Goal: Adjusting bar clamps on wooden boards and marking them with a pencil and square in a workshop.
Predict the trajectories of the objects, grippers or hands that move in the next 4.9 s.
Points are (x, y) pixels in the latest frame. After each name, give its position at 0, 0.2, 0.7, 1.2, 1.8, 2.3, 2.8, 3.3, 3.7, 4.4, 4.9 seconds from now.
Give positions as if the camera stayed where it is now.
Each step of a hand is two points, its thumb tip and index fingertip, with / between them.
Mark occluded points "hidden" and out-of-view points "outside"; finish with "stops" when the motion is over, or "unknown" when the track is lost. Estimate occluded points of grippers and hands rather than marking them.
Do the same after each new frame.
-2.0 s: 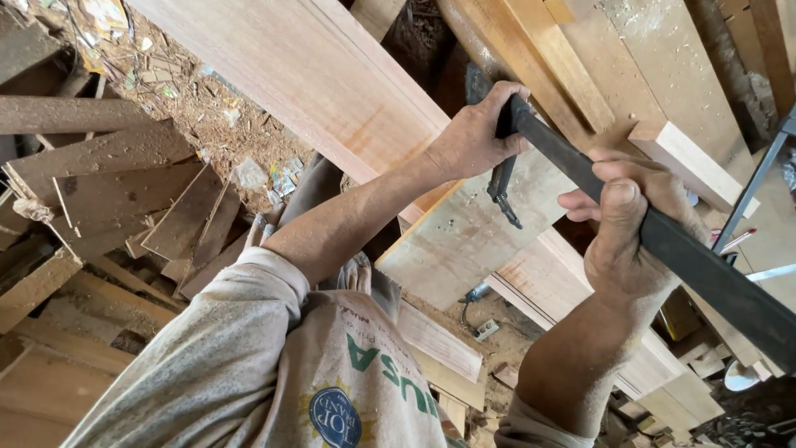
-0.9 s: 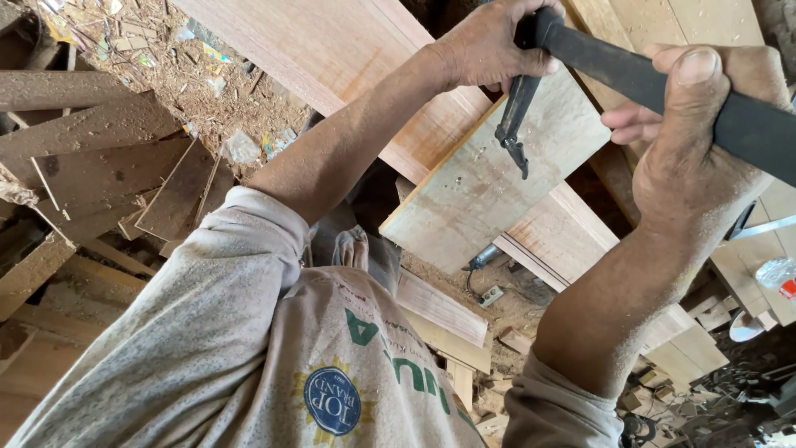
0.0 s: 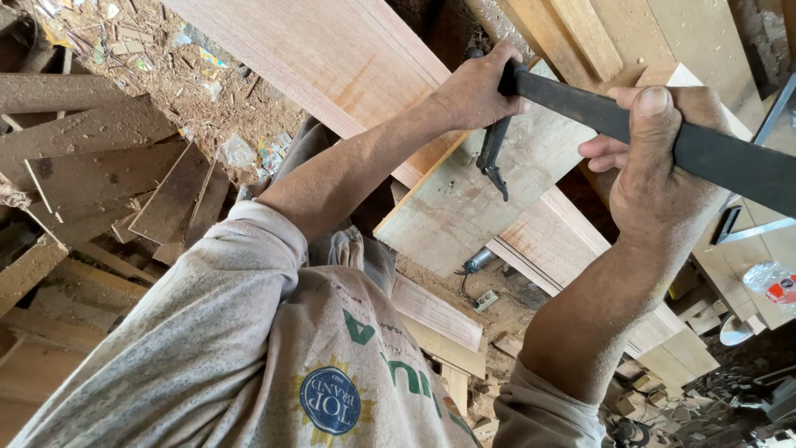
long black bar clamp: (572, 102) (574, 100) (565, 83) (564, 82) (577, 81) (585, 77) (584, 76) (584, 76) (577, 74) (574, 75) (573, 80)
left hand: (523, 102)/(517, 71) (519, 98)/(511, 64) (512, 106)/(494, 52) (506, 107)/(493, 76) (508, 105)/(494, 73) (511, 104)/(495, 72) (513, 102)/(495, 72) (514, 103)/(495, 71) (512, 101)/(494, 70) (516, 100)/(494, 78) (506, 98)/(495, 85)
right hand: (655, 92)/(624, 93) (654, 94)/(624, 89) (655, 63)/(628, 67) (651, 59)/(629, 62) (497, 157)/(514, 149) (525, 151)/(532, 138) (490, 175)/(517, 157) (519, 150)/(524, 139) (505, 163)/(505, 151) (472, 155)/(467, 146) (504, 135)/(505, 132)

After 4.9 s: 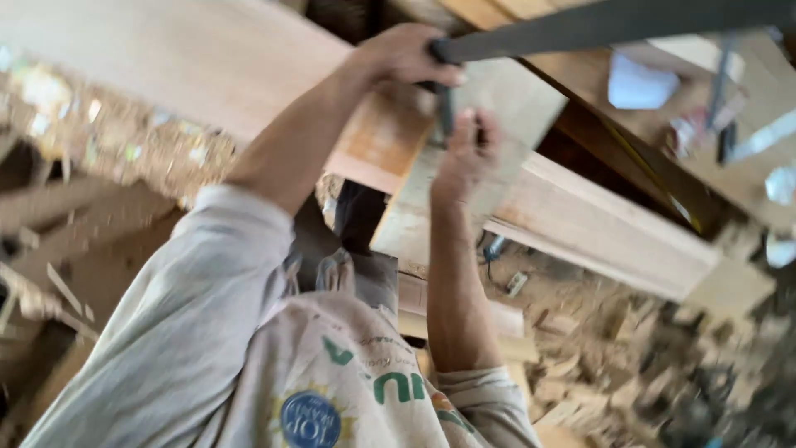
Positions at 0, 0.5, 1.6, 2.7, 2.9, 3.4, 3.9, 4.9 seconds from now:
long black bar clamp: (510, 41) (492, 17) (466, 10) (480, 63) stops
left hand: (461, 79)/(447, 70) (463, 80)/(442, 63) (459, 76)/(438, 60) (430, 192)/(401, 158) (428, 191)/(402, 158) (436, 194)/(413, 162) stops
right hand: (469, 114)/(469, 111) (467, 100)/(461, 91) (438, 159)/(468, 140) (470, 230)/(465, 227) (460, 219)/(463, 215) (453, 228)/(455, 224) (451, 227)/(456, 222) (462, 229)/(466, 231)

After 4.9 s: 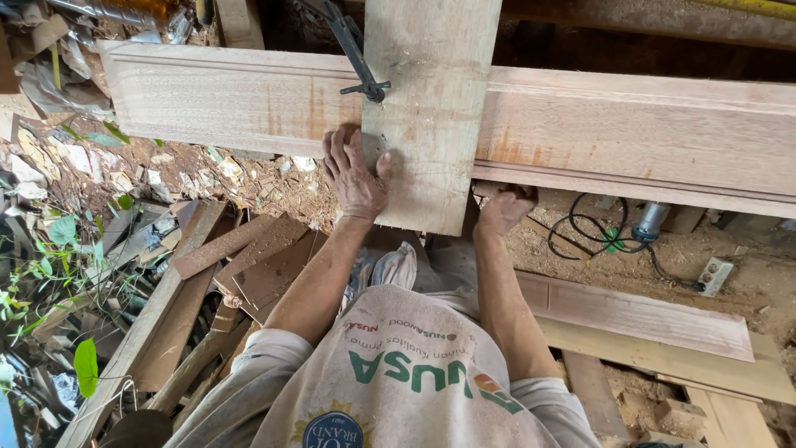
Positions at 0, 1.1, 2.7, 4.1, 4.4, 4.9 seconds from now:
shorter black bar clamp: hidden hidden (477, 99) (289, 207) (292, 200) (314, 184)
left hand: (390, 155)/(360, 131) (394, 137)/(356, 119) (339, 204)/(287, 200) (317, 179)/(305, 187) (321, 175)/(310, 181) (346, 154)/(336, 161)
right hand: (496, 194)/(506, 196) (667, 70)/(678, 63) (566, 270)/(561, 251) (244, 243)/(255, 221) (248, 236)/(261, 217) (267, 228)/(280, 211)

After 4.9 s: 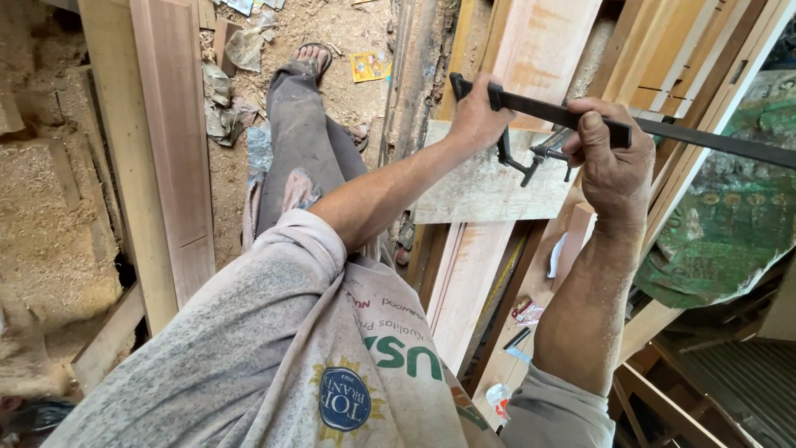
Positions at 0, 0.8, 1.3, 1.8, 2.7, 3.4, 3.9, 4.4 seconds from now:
shorter black bar clamp: (537, 109) (536, 101) (527, 108) (518, 106) (526, 106) (524, 103) (520, 108) (517, 114)
left hand: (513, 113)/(503, 95) (509, 116)/(501, 99) (506, 121)/(491, 107) (497, 120)/(471, 87) (503, 116)/(474, 97) (509, 113)/(477, 98) (501, 114)/(471, 99) (497, 117)/(470, 100)
right hand: (588, 112)/(572, 105) (597, 102)/(577, 97) (589, 110)/(571, 104) (594, 113)/(576, 106) (533, 165)/(536, 153) (525, 161)/(538, 155) (538, 165)/(535, 155) (541, 151)/(552, 151)

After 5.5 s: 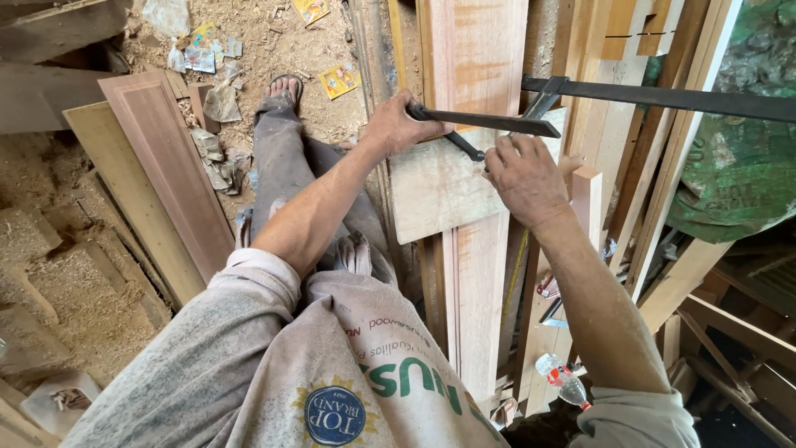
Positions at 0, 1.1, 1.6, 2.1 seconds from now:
left hand: (451, 132)/(415, 119) (438, 130)/(411, 113) (403, 132)/(406, 101) (419, 127)/(414, 111)
right hand: (490, 172)/(496, 157) (500, 149)/(499, 149) (478, 172)/(490, 151) (467, 152)/(491, 157)

